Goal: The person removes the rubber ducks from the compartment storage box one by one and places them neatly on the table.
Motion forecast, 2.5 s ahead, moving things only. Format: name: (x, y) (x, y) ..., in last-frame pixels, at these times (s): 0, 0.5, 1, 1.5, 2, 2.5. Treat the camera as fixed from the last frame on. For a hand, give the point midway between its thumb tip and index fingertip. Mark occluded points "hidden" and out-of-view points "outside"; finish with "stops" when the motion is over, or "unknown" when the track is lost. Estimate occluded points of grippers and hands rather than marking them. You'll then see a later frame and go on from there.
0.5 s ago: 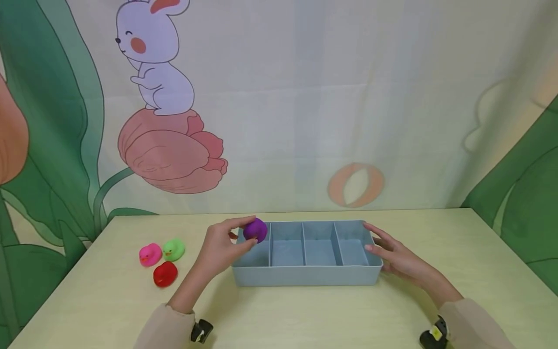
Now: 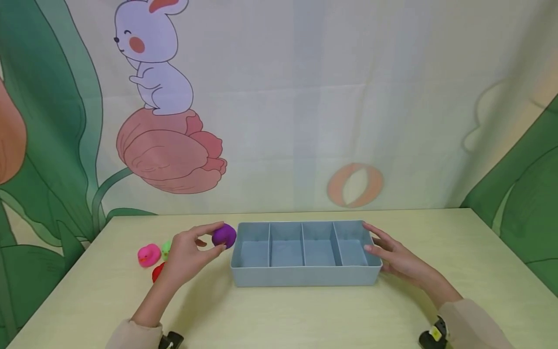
purple rubber duck: (224, 236) (189, 245) (153, 253) (138, 264) (137, 273) (140, 275)
left hand: (228, 231) (196, 238) (163, 246) (149, 256) (149, 262) (154, 266)

